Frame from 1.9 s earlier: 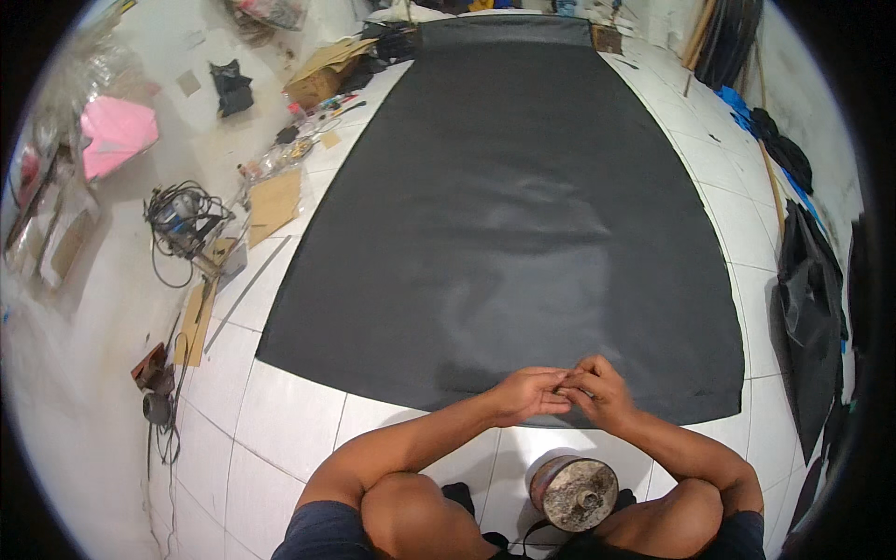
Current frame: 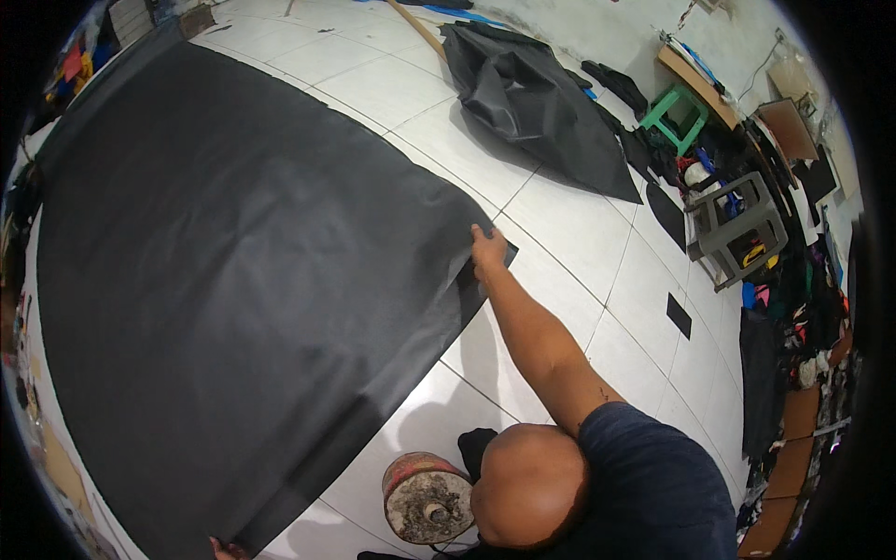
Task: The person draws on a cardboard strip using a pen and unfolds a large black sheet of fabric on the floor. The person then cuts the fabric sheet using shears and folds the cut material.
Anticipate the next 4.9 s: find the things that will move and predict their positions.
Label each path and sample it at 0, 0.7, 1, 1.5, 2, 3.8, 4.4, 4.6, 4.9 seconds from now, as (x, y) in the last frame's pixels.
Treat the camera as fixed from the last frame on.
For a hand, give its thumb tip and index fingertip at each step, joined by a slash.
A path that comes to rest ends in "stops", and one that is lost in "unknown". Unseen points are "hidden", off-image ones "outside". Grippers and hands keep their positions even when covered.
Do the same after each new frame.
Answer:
large black fabric sheet: (238, 280) (220, 286) (226, 290) (242, 303) (239, 317) (165, 331) (218, 314) stops
round red tin can: (427, 498) (427, 498) (427, 498) (427, 498) (427, 498) (427, 498) (394, 486) (353, 447) (327, 421)
left hand: (213, 533)/(219, 529) outside outside outside outside (294, 513)/(260, 501) (283, 519)/(238, 496) (290, 520)/(246, 496) (294, 531)/(251, 507)
right hand: (473, 228)/(482, 235) (482, 248)/(495, 254) (492, 245)/(501, 247) (495, 248)/(502, 247) (502, 249)/(505, 251) (404, 410)/(384, 379) (408, 496)/(403, 479) (362, 465)/(368, 445) (330, 437)/(332, 419)

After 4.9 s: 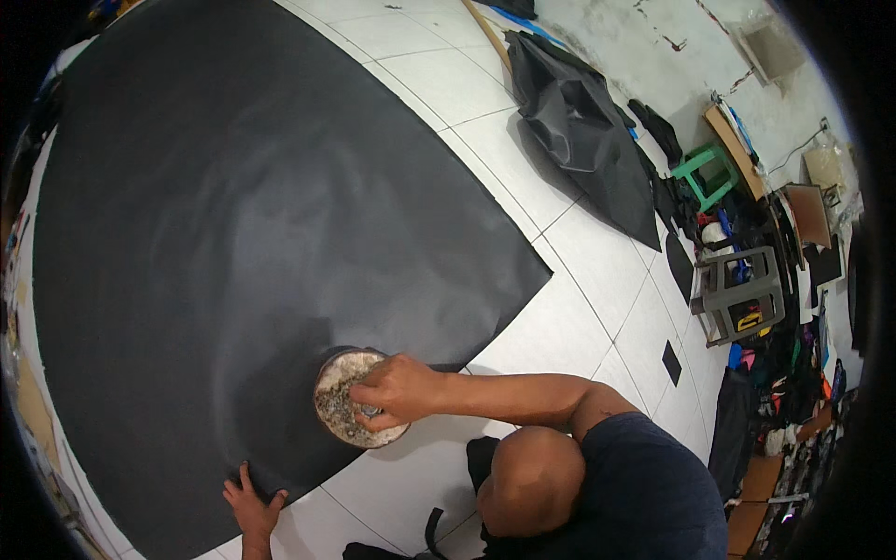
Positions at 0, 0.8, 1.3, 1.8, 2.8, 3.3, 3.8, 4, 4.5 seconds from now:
round red tin can: (358, 398) (349, 375) stops
crumpled black fabric offcut: (581, 133) (581, 133) (564, 123) (573, 78) (605, 35) (610, 6) outside outside outside
left hand: (281, 496)/(241, 465) outside outside (505, 52)/(474, 109) outside outside outside outside outside
right hand: (364, 416)/(371, 398) (639, 296)/(641, 301) (574, 156)/(588, 176) (651, 68)/(650, 76) outside unknown

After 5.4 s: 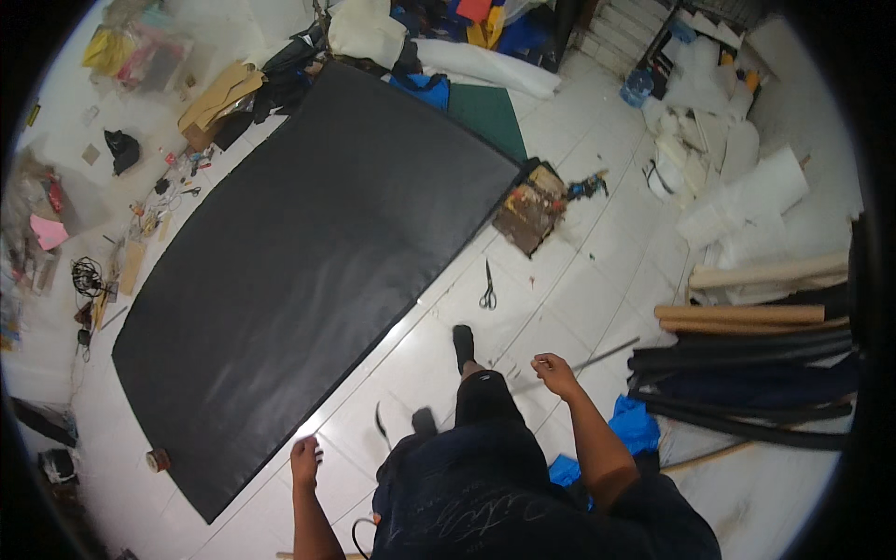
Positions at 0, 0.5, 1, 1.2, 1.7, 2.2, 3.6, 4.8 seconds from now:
large black fabric sheet: (301, 266) (301, 266) (374, 263) (378, 262) (364, 264) (348, 253) (367, 260) (338, 250)
left hand: (313, 436)/(315, 437) (368, 376)/(369, 378) (348, 369)/(351, 379) (349, 369)/(349, 382) (350, 370)/(353, 378) (354, 372)/(355, 378) (367, 348)/(375, 350) (370, 355)/(372, 356)
right hand: (534, 364)/(536, 361) (497, 243)/(501, 247) (489, 202)/(494, 208) (481, 208)/(487, 215) (460, 211)/(458, 213) (470, 230)/(475, 234) (414, 292)/(410, 283) (386, 290)/(382, 280)

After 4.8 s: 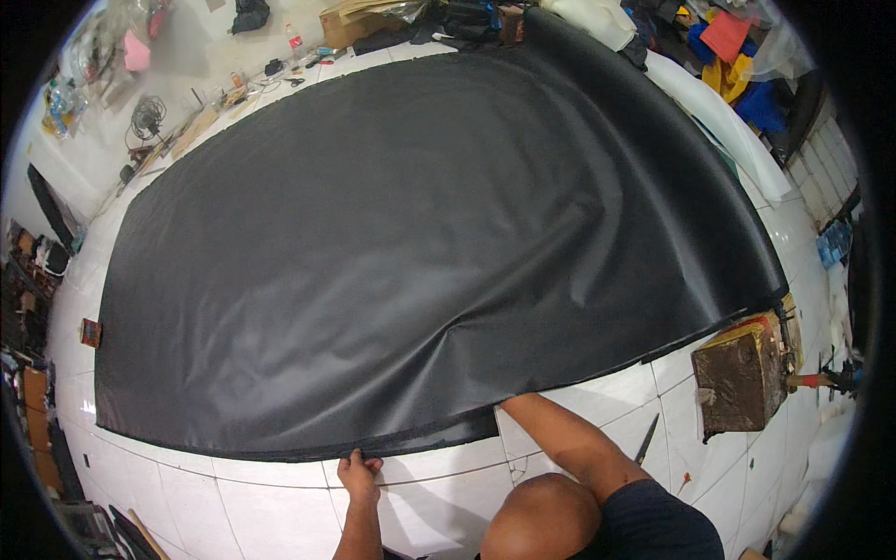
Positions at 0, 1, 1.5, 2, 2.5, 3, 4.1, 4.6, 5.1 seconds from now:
large black fabric sheet: (406, 238) (394, 231) (409, 242) (419, 318) (418, 293) (355, 304) (334, 266) (380, 252) (438, 297)
left hand: (355, 450)/(358, 454) (358, 453)/(359, 455) (358, 453)/(362, 458) (307, 457)/(320, 453) (323, 445)/(328, 453) (323, 440)/(328, 439) (363, 443)/(368, 445) (384, 450)/(385, 457) (475, 438)/(476, 422)
right hand: (456, 357)/(460, 336) (466, 331)/(471, 308) (478, 341)/(484, 317) (563, 404)/(562, 386) (598, 372)/(606, 386) (581, 375)/(586, 386) (501, 419)/(509, 395) (576, 436)/(594, 415) (582, 521)/(575, 522)

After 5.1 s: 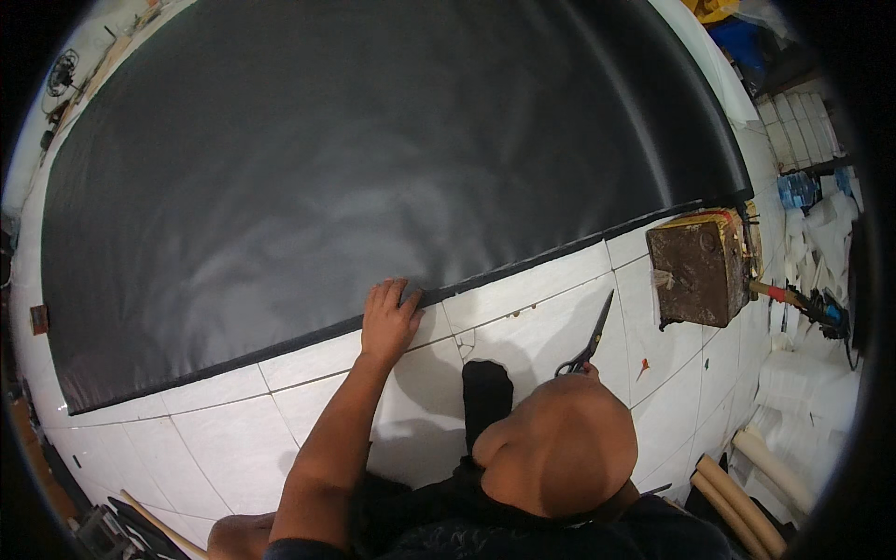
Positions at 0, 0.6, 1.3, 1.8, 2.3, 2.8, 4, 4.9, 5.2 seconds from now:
large black fabric sheet: (364, 154) (377, 156) (386, 141) (392, 129) (380, 120) (375, 112) (364, 139) stops
black-handled shears: (589, 343) (485, 358) (460, 346) (460, 335) (447, 316) (439, 288) (406, 192) (387, 138) (375, 108)
left hand: (418, 310)/(416, 291) (424, 305)/(424, 300) (431, 302)/(429, 293) (432, 300)/(431, 295) (429, 302)/(429, 297) (428, 317)/(427, 301) (431, 341)/(428, 305) (445, 337)/(440, 299) (441, 336)/(441, 298)
right hand: (544, 403)/(537, 405) (519, 395)/(501, 405) (451, 369)/(465, 379) (449, 364)/(461, 376) (437, 346)/(450, 359) (428, 315)/(442, 331) (396, 217)/(410, 240) (378, 163)/(394, 187) (364, 121)/(379, 146)

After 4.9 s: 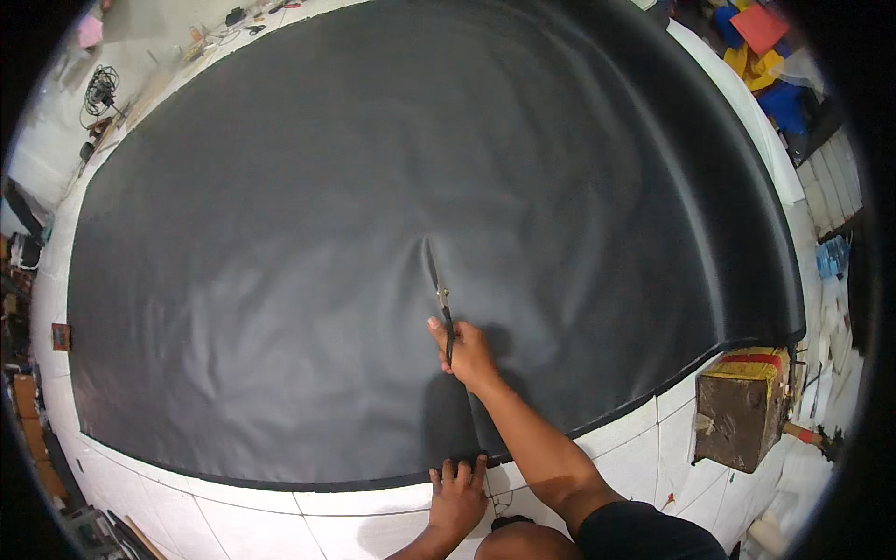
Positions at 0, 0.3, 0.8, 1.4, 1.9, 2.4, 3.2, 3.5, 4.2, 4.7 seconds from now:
black-handled shears: (442, 297) (429, 254) (414, 202) (412, 177) (415, 186) (406, 153) (392, 95) (393, 99) (382, 50) (377, 31)
left hand: (481, 491)/(481, 457) (478, 490)/(482, 457) (478, 491)/(480, 457) (419, 278)/(396, 252) (422, 295)/(395, 268) (424, 303)/(396, 279) (382, 207)/(363, 202) (362, 97)/(346, 85) (363, 106)/(347, 93) (367, 110)/(349, 100)
right hand: (430, 320)/(446, 345) (415, 265)/(431, 295) (400, 205)/(414, 237) (399, 189)/(412, 216) (400, 203)/(414, 232) (393, 166)/(409, 188) (379, 103)/(394, 123) (383, 106)/(393, 127) (373, 56)/(383, 71) (369, 35)/(377, 49)

